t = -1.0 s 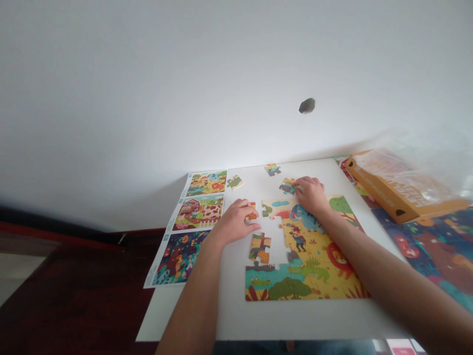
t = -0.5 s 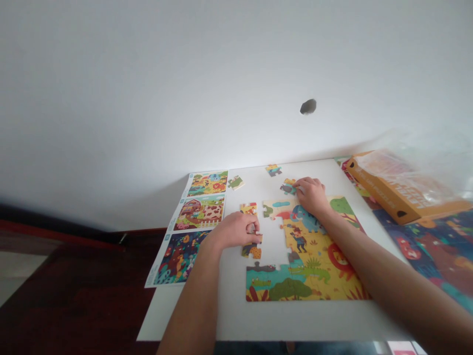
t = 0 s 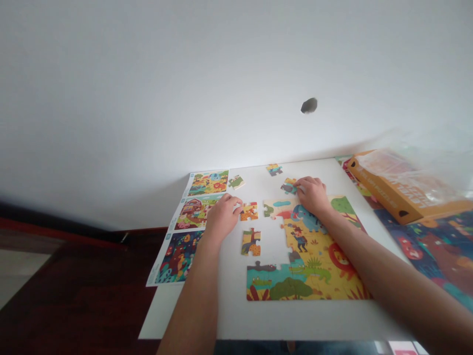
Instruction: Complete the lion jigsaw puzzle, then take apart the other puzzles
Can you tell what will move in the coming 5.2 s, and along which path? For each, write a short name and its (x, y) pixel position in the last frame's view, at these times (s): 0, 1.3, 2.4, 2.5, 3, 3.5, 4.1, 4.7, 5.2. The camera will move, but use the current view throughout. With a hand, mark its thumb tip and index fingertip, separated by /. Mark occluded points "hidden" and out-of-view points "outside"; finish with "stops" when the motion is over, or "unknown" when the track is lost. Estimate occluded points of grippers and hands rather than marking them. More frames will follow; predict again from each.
yellow and blue puzzle piece with hippo head: (290, 185) (290, 185) (294, 186) (292, 184) (275, 207) (272, 218) (279, 245) (280, 250) (279, 250)
orange tiger face puzzle piece: (249, 211) (252, 211) (248, 191) (248, 188) stops
orange edge puzzle piece with tree trunk: (251, 242) (248, 238) hidden hidden hidden hidden (247, 202) stops
left hand: (239, 207)/(242, 205) (255, 225)/(257, 205) (252, 208)/(251, 194) (251, 206)/(251, 195) (270, 217)/(272, 198) (272, 226)/(278, 215) (283, 263)/(289, 232) (279, 269)/(288, 240) (287, 275)/(293, 248)
right hand: (301, 190)/(295, 187) (295, 189)/(292, 185) (294, 190)/(298, 175) (292, 190)/(297, 175) (280, 215)/(274, 196) (282, 207)/(276, 193) (283, 206)/(276, 193) (282, 205)/(277, 195) (283, 205)/(277, 197)

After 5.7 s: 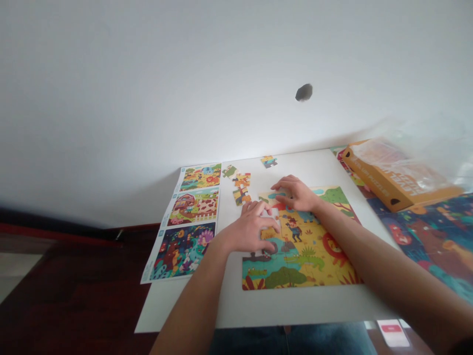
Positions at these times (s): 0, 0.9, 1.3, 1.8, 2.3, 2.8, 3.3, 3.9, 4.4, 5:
yellow and blue edge puzzle piece with hippo back: (269, 161) (269, 161) (269, 161) (269, 161) (269, 161) (267, 162) (260, 183) (246, 195) (251, 211) (253, 232)
left hand: (277, 254)/(278, 235) (282, 253)/(283, 246) (281, 245)/(284, 239) (279, 243)/(283, 240) (261, 205)/(266, 197) (264, 205)/(267, 198) (259, 198)/(261, 187) (250, 203)/(250, 200) (253, 218)/(256, 202) (261, 230)/(266, 228)
right hand: (277, 198)/(272, 191) (277, 198)/(272, 192) (277, 198)/(272, 191) (285, 186)/(281, 181) (285, 184)/(276, 177) (275, 176)/(271, 167) (273, 197)/(268, 180) (273, 194)/(270, 183) stops

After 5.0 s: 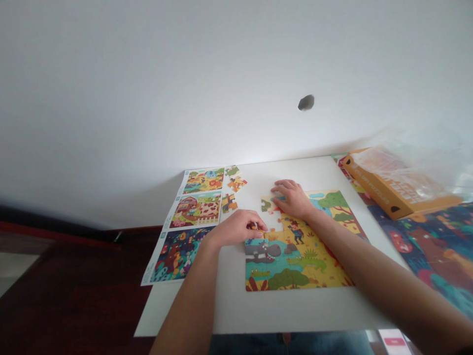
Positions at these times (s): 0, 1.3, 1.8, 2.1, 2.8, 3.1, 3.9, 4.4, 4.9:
orange tiger face puzzle piece: (237, 183) (237, 183) (237, 183) (237, 183) (237, 183) (237, 183) (246, 192) (254, 190) (255, 193)
orange edge puzzle piece with tree trunk: (229, 203) (229, 203) (229, 203) (232, 202) (242, 206) (244, 209) (244, 209) hidden hidden
left hand: (263, 234)/(268, 232) (267, 247)/(262, 244) (265, 227)/(259, 231) (237, 204)/(237, 198) (239, 207)/(244, 200) (245, 197)/(242, 188) (236, 203)/(245, 198) (254, 203)/(250, 188) (255, 201)/(252, 188)

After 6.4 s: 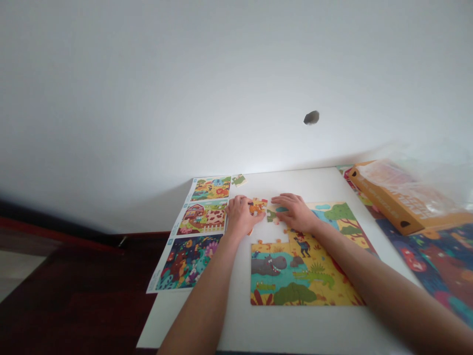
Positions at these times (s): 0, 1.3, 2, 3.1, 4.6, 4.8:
orange tiger face puzzle piece: (258, 207) (277, 231) (278, 232) stops
left hand: (262, 214)/(252, 203) (271, 220)/(273, 221) (271, 223)/(272, 222) (279, 246)/(277, 225) (247, 214)/(254, 212) (253, 219)/(255, 216)
right hand: (279, 214)/(271, 203) (283, 220)/(279, 220) (287, 222)/(282, 224) stops

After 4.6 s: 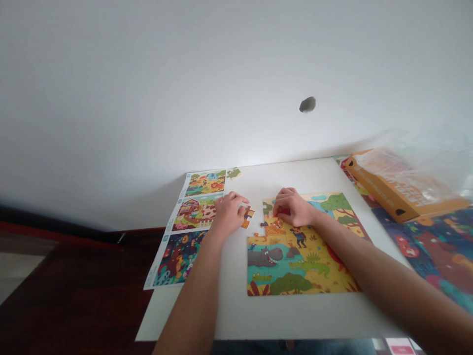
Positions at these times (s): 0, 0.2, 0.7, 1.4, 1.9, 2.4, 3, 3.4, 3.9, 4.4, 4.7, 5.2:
green treetop corner puzzle piece: (234, 173) (234, 173) (234, 173) (234, 173) (234, 173) (234, 173) (234, 173) (234, 173) (234, 173) (246, 181) (249, 185) (250, 186)
orange edge puzzle piece with tree trunk: (246, 216) (247, 216) (252, 221) (253, 224) (257, 228) stops
left hand: (243, 208)/(249, 205) (249, 212)/(251, 209) (257, 216)/(250, 211) (257, 217)/(254, 215) (263, 215)/(262, 216) (262, 221)/(262, 218) (264, 231)/(262, 218) (259, 209)/(256, 199) (251, 189)/(243, 179) (251, 187)/(242, 182) (243, 190)/(247, 182) (247, 189)/(250, 185)
right hand: (283, 216)/(278, 217) (283, 216)/(278, 217) (283, 215)/(277, 217) (283, 215)/(277, 216) (281, 215)/(276, 217) (281, 215)/(276, 217) (282, 215)/(276, 217) (282, 215)/(276, 216) (284, 201)/(280, 202) stops

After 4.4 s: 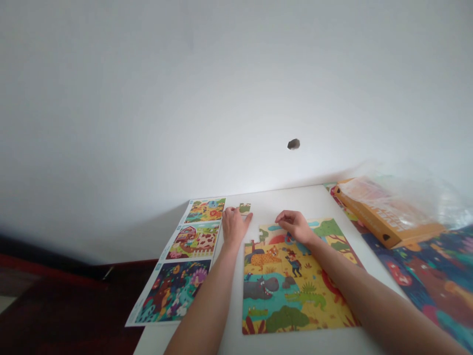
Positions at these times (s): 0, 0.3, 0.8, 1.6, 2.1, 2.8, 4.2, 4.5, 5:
green treetop corner puzzle piece: (244, 208) (247, 211) (248, 212) (251, 221) (252, 228) (254, 231) (255, 232) (255, 232) hidden
left hand: (249, 214)/(241, 209) (242, 217)/(246, 208) (246, 216)/(248, 211) (247, 227)/(255, 215) (250, 233)/(256, 221) (260, 224)/(262, 224) (258, 223)/(261, 217) (260, 226)/(262, 217) (280, 230)/(278, 213)

